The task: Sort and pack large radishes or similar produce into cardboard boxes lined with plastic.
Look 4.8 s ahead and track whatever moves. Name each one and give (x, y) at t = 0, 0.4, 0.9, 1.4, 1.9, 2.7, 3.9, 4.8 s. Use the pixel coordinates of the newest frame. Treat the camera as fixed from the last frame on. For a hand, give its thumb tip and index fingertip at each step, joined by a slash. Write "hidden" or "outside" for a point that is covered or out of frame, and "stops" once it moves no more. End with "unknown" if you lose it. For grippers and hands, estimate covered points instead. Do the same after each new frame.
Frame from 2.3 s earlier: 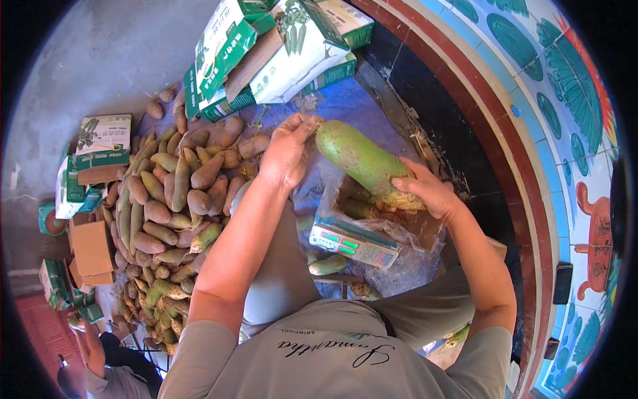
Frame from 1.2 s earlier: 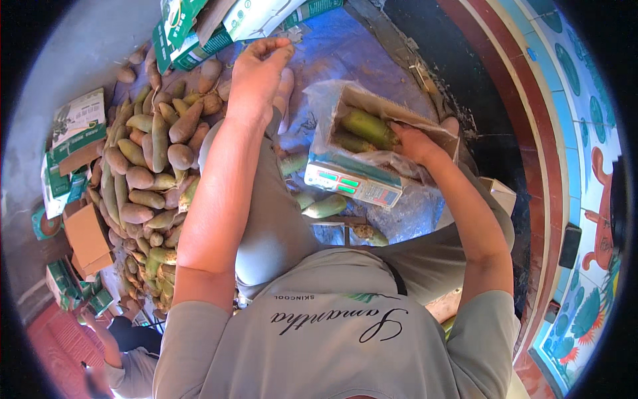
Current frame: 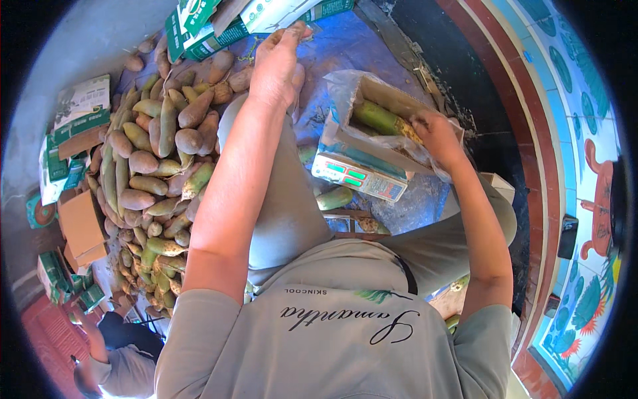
long green radish with a muddy root: (385, 121) (393, 123) (431, 116) (452, 121) (444, 117) (400, 101) (326, 177) (336, 148)
plump green and white muddy radish: hidden hidden hidden hidden hidden hidden (257, 16) (304, 25)
left hand: (297, 27)/(306, 30) (288, 20)/(300, 22) (228, 124)/(229, 122) (205, 222)/(196, 228) (182, 256)/(183, 258) (132, 247)/(134, 243) (140, 19)/(155, 19) (233, 22)/(255, 19)
right hand: (420, 122)/(420, 116) (418, 135)/(416, 117) (457, 133)/(455, 132) (466, 136)/(462, 137) (443, 143)/(441, 139) (440, 113)/(445, 109) (360, 212)/(356, 211) (397, 156)/(399, 153)

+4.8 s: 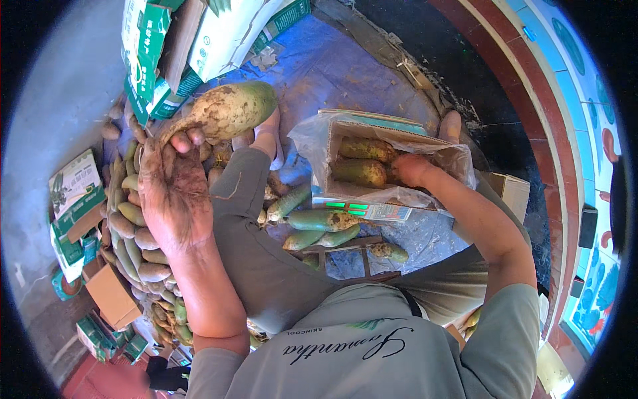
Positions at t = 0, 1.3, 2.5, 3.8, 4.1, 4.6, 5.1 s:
plump green and white muddy radish: (229, 110) (213, 122) (235, 126) hidden hidden hidden hidden
dirt-covered green radish: (366, 150) (370, 151) (380, 145) (352, 152) (348, 149) (366, 155) (380, 160)
open cardboard box: (391, 162) (385, 164) (412, 163) (380, 164) (378, 155) (383, 173) (395, 182)
clear plastic liner bag: (389, 178) (383, 176) (415, 172) (398, 164) (398, 156) (382, 182) (388, 186)
left hand: (145, 155)/(166, 135) (141, 163)/(158, 139) (158, 146)/(180, 141) (170, 225)/(168, 224) (344, 231)/(339, 191) (344, 212)/(348, 207) (341, 207)/(349, 203)
right hand: (397, 178)/(399, 171) (408, 160)/(410, 159) (399, 141)/(397, 146) (365, 148)/(369, 156) (359, 143)/(368, 143) (387, 153)/(391, 151) (408, 165)/(412, 175)

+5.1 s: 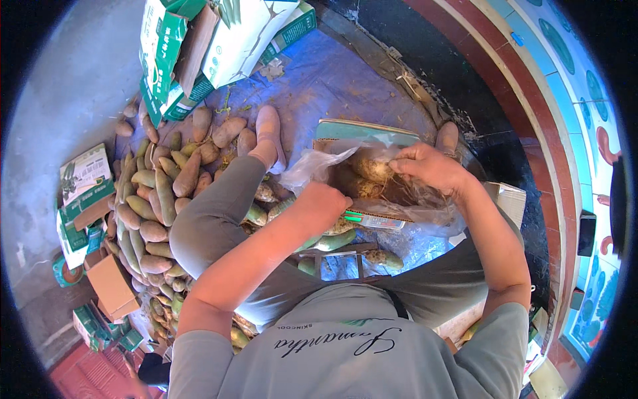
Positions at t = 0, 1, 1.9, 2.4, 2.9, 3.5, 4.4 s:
long green radish with a muddy root: (321, 224) (321, 224) (321, 224) (321, 224) (321, 224) (321, 224) (348, 259)
dirt-covered green radish: (371, 164) (407, 182) (519, 194) (504, 228) (385, 263) (244, 210) hidden
open cardboard box: (384, 185) (383, 192) (378, 159) stops
clear plastic liner bag: (379, 190) (379, 199) (376, 156) (373, 154) stops
left hand: (335, 208)/(343, 206) (349, 175)/(361, 164) (356, 195)/(359, 193) (350, 190)/(356, 186) (366, 287)/(378, 235) (227, 257)/(226, 211) (199, 243)/(192, 238)
right hand: (396, 168)/(401, 179) (438, 187)/(445, 193) (583, 234)/(574, 210) (574, 288)/(566, 258) (439, 267)/(438, 279) (410, 243)/(413, 235) (397, 267)/(405, 256)

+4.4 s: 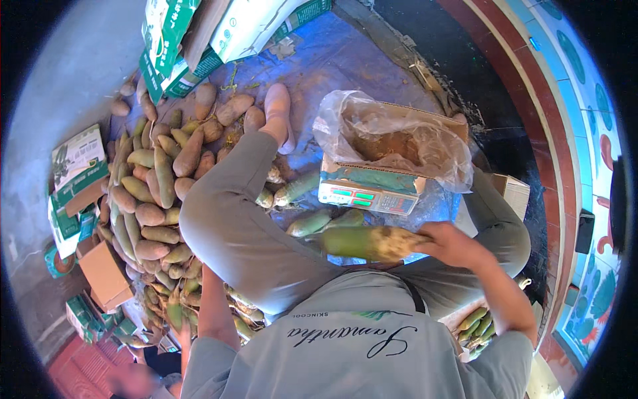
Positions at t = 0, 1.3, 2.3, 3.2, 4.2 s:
long green radish with a muddy root: (371, 242) (387, 135) (366, 145) (380, 158) (368, 149)
open cardboard box: (399, 138) (399, 138) (399, 138) (404, 152) (397, 140)
clear plastic liner bag: (394, 138) (388, 123) (386, 127) (381, 136) (379, 129)
left hand: (202, 224)/(193, 219) (330, 96)/(332, 93) (332, 106)/(341, 107) stops
right hand: (419, 252)/(425, 241) (430, 143)/(435, 145) (383, 138)/(389, 134) (384, 144)/(380, 126) (387, 152)/(385, 135)

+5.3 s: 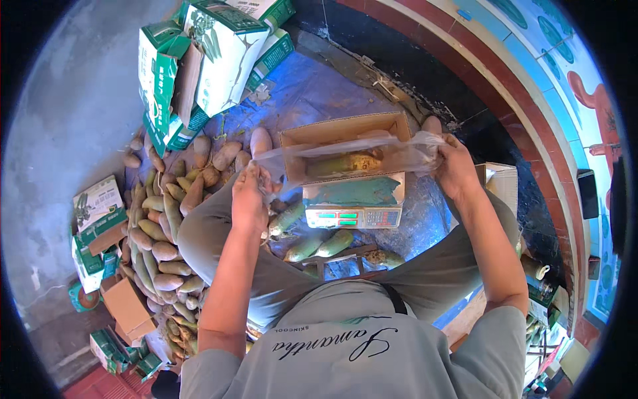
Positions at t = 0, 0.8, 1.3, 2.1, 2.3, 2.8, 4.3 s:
clear plastic liner bag: (347, 160) (344, 149) (333, 139) (345, 154) (346, 153) (346, 156) (346, 158)
left hand: (257, 165)/(267, 175) (239, 157)/(244, 152) (241, 135)/(239, 139) (297, 159)/(285, 136) (312, 196)/(310, 180) (304, 219)/(308, 213) (163, 223)/(165, 215)
right hand: (438, 144)/(434, 138) (458, 114)/(458, 117) (421, 105)/(420, 109) (412, 140)/(407, 124) (409, 172)/(408, 167) (409, 198)/(407, 194) (364, 245)/(357, 243)

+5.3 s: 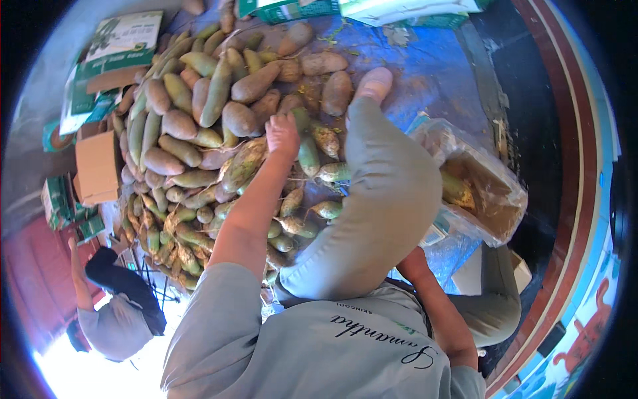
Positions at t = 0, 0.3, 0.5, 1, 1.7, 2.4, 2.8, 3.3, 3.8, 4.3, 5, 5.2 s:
thick green radish with a leaf stub: (293, 123) (294, 116) (290, 108) (222, 60) (458, 219) (493, 192) (487, 183) (506, 178) (503, 175) (499, 148) (494, 166) (505, 177)
left hand: (291, 129)/(290, 114) (297, 131)/(284, 107) (292, 119)/(277, 95) (144, 73)/(132, 43) (435, 150)/(442, 158) (466, 126)/(461, 129) (453, 118)/(455, 127) (479, 124)/(476, 119) (484, 124)/(479, 120) (474, 97)/(467, 92) (462, 112)/(460, 106) (430, 98)/(425, 72)
right hand: (396, 252)/(396, 246) (396, 255)/(396, 251) (399, 253)/(401, 247) (469, 242)/(487, 214) (457, 269)/(477, 215) (492, 238)/(523, 200) (493, 229)/(525, 190) (499, 226)/(529, 179) (501, 220)/(515, 172) (505, 186)/(519, 145) (495, 218)/(509, 168) (507, 230)/(521, 181)

